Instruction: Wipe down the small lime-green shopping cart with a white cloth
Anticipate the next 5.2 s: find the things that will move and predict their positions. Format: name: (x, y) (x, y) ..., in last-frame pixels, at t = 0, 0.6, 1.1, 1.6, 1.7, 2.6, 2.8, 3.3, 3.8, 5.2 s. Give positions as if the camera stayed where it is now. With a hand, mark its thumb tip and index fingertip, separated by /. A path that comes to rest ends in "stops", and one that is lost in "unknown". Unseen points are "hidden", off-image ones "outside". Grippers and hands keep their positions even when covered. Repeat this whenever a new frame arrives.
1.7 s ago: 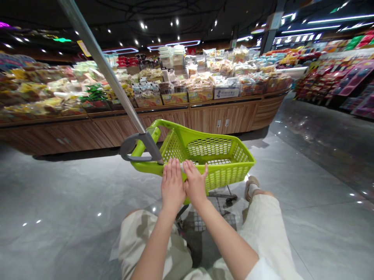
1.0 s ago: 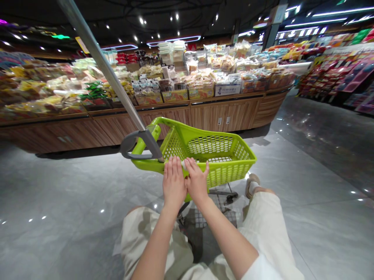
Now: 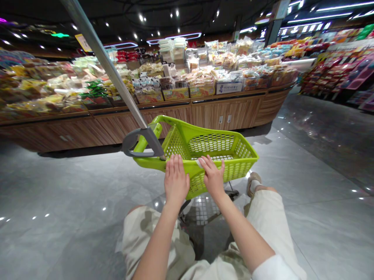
small white cloth: (199, 162) (184, 160) (225, 162) (195, 162) (209, 163) (220, 162) (203, 163) (212, 162) (183, 162) (183, 161)
right hand: (208, 174)/(197, 159) (192, 174)/(182, 159) (233, 172)/(224, 158) (204, 174)/(193, 159) (219, 173)/(208, 159) (228, 172)/(219, 159) (210, 174)/(202, 159) (222, 172)/(212, 159) (193, 173)/(182, 160) (190, 173)/(183, 159)

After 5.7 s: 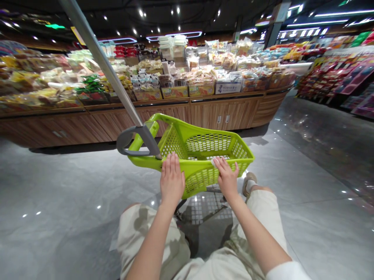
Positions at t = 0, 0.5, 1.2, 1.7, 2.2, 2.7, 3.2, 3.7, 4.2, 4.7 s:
small white cloth: (213, 162) (183, 162) (180, 160) (217, 162) (196, 163) (183, 164) (218, 162) (185, 163) (202, 163) (202, 163)
right hand: (222, 175)/(213, 159) (192, 174)/(182, 159) (186, 172)/(177, 159) (222, 173)/(215, 159) (207, 176)/(196, 160) (191, 175)/(184, 159) (224, 174)/(217, 160) (194, 176)/(184, 160) (209, 174)/(201, 159) (213, 176)/(202, 161)

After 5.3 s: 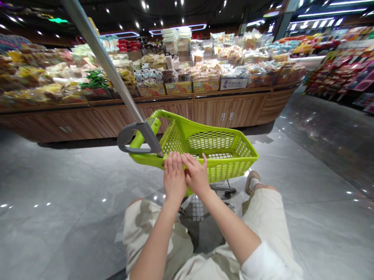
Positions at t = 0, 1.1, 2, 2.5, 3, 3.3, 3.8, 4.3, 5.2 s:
small white cloth: (182, 157) (221, 159) (226, 158) (198, 160) (188, 159) (199, 159) (189, 158) (222, 160) (224, 160)
right hand: (188, 169)/(178, 157) (229, 172)/(219, 157) (232, 171)/(225, 156) (210, 174)/(197, 157) (198, 172)/(187, 157) (212, 175)/(199, 158) (198, 171)/(188, 156) (230, 174)/(220, 157) (231, 173)/(223, 157)

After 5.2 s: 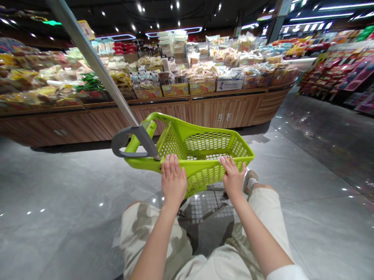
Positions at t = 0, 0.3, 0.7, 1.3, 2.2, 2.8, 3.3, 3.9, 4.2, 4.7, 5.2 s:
small lime-green shopping cart: (194, 151) (194, 150) (192, 151) (193, 151) (191, 151) (193, 151) (190, 159) (188, 163) (189, 164) (188, 158) (194, 154)
small white cloth: (221, 160) (181, 159) (212, 160) (184, 161) (194, 161) (182, 161) (213, 163) (198, 168) (192, 170) (208, 164) (178, 162)
left hand: (183, 169)/(176, 154) (181, 169)/(176, 155) (180, 169)/(174, 154) (180, 169)/(174, 155) (180, 169)/(174, 155) (182, 169)/(176, 155) (180, 172)/(174, 158) (174, 178)/(171, 161) (175, 178)/(172, 162) (175, 175)/(170, 160) (177, 172)/(173, 156)
right hand: (228, 174)/(219, 157) (189, 172)/(179, 160) (222, 176)/(212, 159) (196, 175)/(183, 160) (206, 175)/(193, 159) (188, 173)/(177, 160) (222, 176)/(213, 161) (210, 181)/(197, 166) (198, 181)/(188, 165) (219, 178)/(208, 163) (187, 174)/(174, 161)

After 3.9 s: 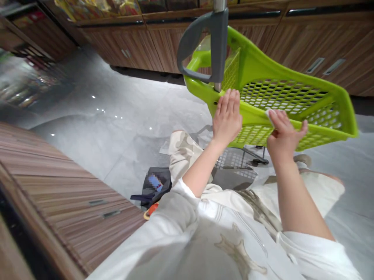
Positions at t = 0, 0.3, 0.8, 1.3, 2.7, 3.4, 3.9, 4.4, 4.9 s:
small lime-green shopping cart: (266, 100) (267, 101) (271, 92) (282, 89) (282, 86) (282, 85) (278, 87) stops
small white cloth: (269, 114) (260, 113) (286, 114) (251, 94) (256, 93) (271, 101) (300, 113) (254, 93) (295, 108)
left hand: (237, 112)/(241, 92) (238, 113)/(241, 93) (240, 109)/(242, 88) (243, 108)/(249, 84) (248, 107)/(255, 82) (247, 107)/(254, 81) (243, 108)/(252, 81) (243, 107)/(252, 82) (281, 119)/(300, 91)
right hand: (276, 135)/(269, 111) (262, 129)/(258, 106) (291, 136)/(288, 112) (255, 114)/(248, 90) (260, 113)/(255, 91) (273, 120)/(269, 96) (305, 133)/(300, 110) (258, 114)/(252, 91) (297, 128)/(293, 106)

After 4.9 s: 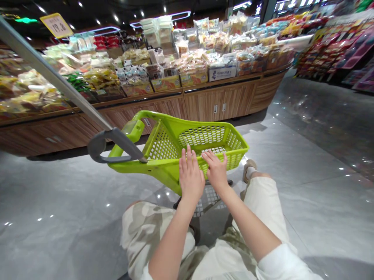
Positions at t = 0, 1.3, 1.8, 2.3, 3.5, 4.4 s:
small white cloth: (203, 155) (244, 149) (224, 153) (208, 155) (239, 150) (236, 150)
left hand: (197, 168)/(194, 150) (204, 169)/(206, 152) stops
right hand: (212, 167)/(201, 154) (250, 159)/(242, 148) (233, 164)/(224, 152) (217, 167)/(206, 153) (246, 159)/(239, 149) (241, 160)/(232, 150)

